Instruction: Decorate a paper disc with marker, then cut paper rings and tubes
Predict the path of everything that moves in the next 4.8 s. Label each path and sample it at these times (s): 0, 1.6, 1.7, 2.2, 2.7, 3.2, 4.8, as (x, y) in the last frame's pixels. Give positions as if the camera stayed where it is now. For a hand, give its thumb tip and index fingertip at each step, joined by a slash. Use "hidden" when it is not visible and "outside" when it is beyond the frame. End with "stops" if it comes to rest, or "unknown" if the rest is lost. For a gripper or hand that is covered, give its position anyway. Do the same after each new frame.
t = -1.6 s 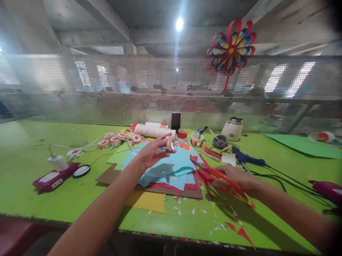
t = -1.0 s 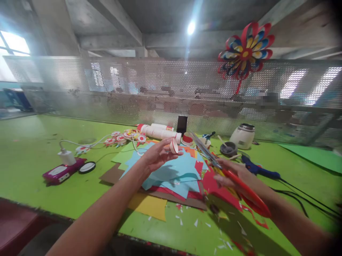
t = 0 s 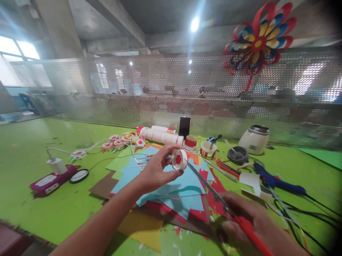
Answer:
white paper cup base with red decorated centre: (180, 159) (177, 158) (177, 157) (178, 158) (178, 165) (175, 159) (163, 152)
large red-handled scissors: (230, 211) hidden (230, 204) (229, 204) (224, 206) stops
left hand: (185, 171)/(183, 151) (184, 169)/(180, 145) (184, 169)/(180, 145) (181, 171)/(183, 147) (176, 181)/(182, 155) (178, 174)/(179, 147) (159, 144)/(171, 153)

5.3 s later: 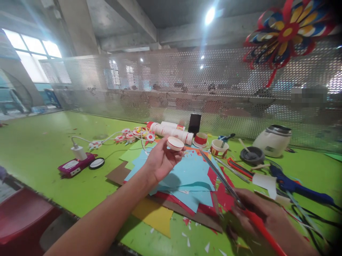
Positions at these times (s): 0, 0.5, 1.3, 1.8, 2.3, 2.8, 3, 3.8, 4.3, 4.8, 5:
white paper cup base with red decorated centre: (175, 144) (178, 146) (175, 144) (175, 144) (180, 146) (188, 147) (189, 149) (189, 151) (189, 153) stops
large red-handled scissors: (236, 201) (236, 200) (233, 199) (233, 200) (233, 202) (237, 201) (236, 196) (241, 209) stops
left hand: (170, 136)/(178, 141) (174, 140)/(178, 140) (171, 134)/(183, 145) (169, 136)/(179, 144) (179, 141)/(181, 142) (192, 154)/(187, 138) (195, 160)/(189, 139) (193, 164)/(193, 140) (190, 167)/(195, 139) (192, 173)/(197, 142) (193, 173)/(196, 145)

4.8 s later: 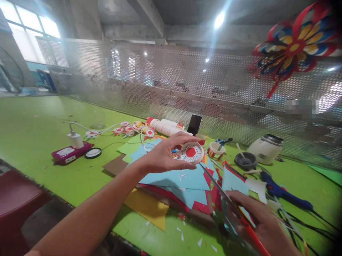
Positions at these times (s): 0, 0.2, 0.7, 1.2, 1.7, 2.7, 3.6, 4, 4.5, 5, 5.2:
left hand: (195, 171)/(202, 141) (197, 170)/(200, 144) (194, 169)/(198, 149) (198, 172)/(199, 147) (198, 170)/(199, 147) (197, 169)/(200, 148) (196, 171)/(201, 149) (196, 171)/(202, 149) (190, 165)/(197, 146) (189, 167)/(199, 149) (189, 168)/(200, 150)

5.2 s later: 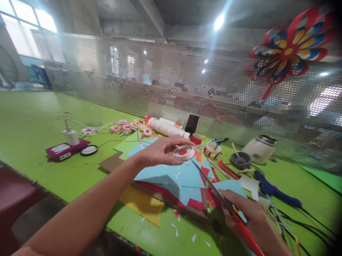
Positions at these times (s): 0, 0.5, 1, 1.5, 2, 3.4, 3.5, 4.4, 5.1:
white paper cup base with red decorated centre: (184, 152) (186, 158) (186, 159) (186, 159) (187, 160) (187, 159) (187, 159) (186, 160) (184, 164)
large red-handled scissors: (226, 204) (229, 208) (229, 208) (228, 208) (229, 209) (230, 210) (230, 211) (230, 210) (233, 214)
left hand: (185, 165)/(196, 148) (181, 172)/(205, 150) (177, 172)/(206, 151) (177, 172)/(208, 152) (176, 173)/(207, 152) (179, 174)/(203, 153) (180, 173)/(203, 154) (184, 176)/(204, 154) (181, 183)/(204, 156)

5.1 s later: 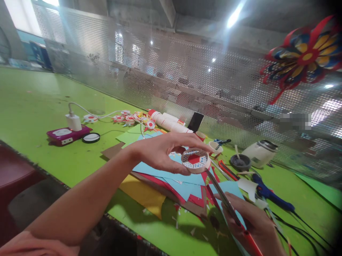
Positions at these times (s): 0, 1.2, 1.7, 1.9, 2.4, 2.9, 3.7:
white paper cup base with red decorated centre: (196, 161) (201, 152) stops
large red-handled scissors: (233, 213) (227, 201) stops
left hand: (192, 178)/(217, 154) (209, 169)/(209, 146) (208, 170)/(208, 149) (208, 169)/(208, 150) (210, 170)/(208, 149) (206, 167)/(206, 149) (206, 167)/(205, 148)
right hand: (228, 213)/(219, 198) (228, 209)/(220, 189) (227, 208)/(219, 191) (225, 208)/(219, 191) (222, 209)/(218, 191) (225, 205)/(220, 188) (224, 205)/(217, 188)

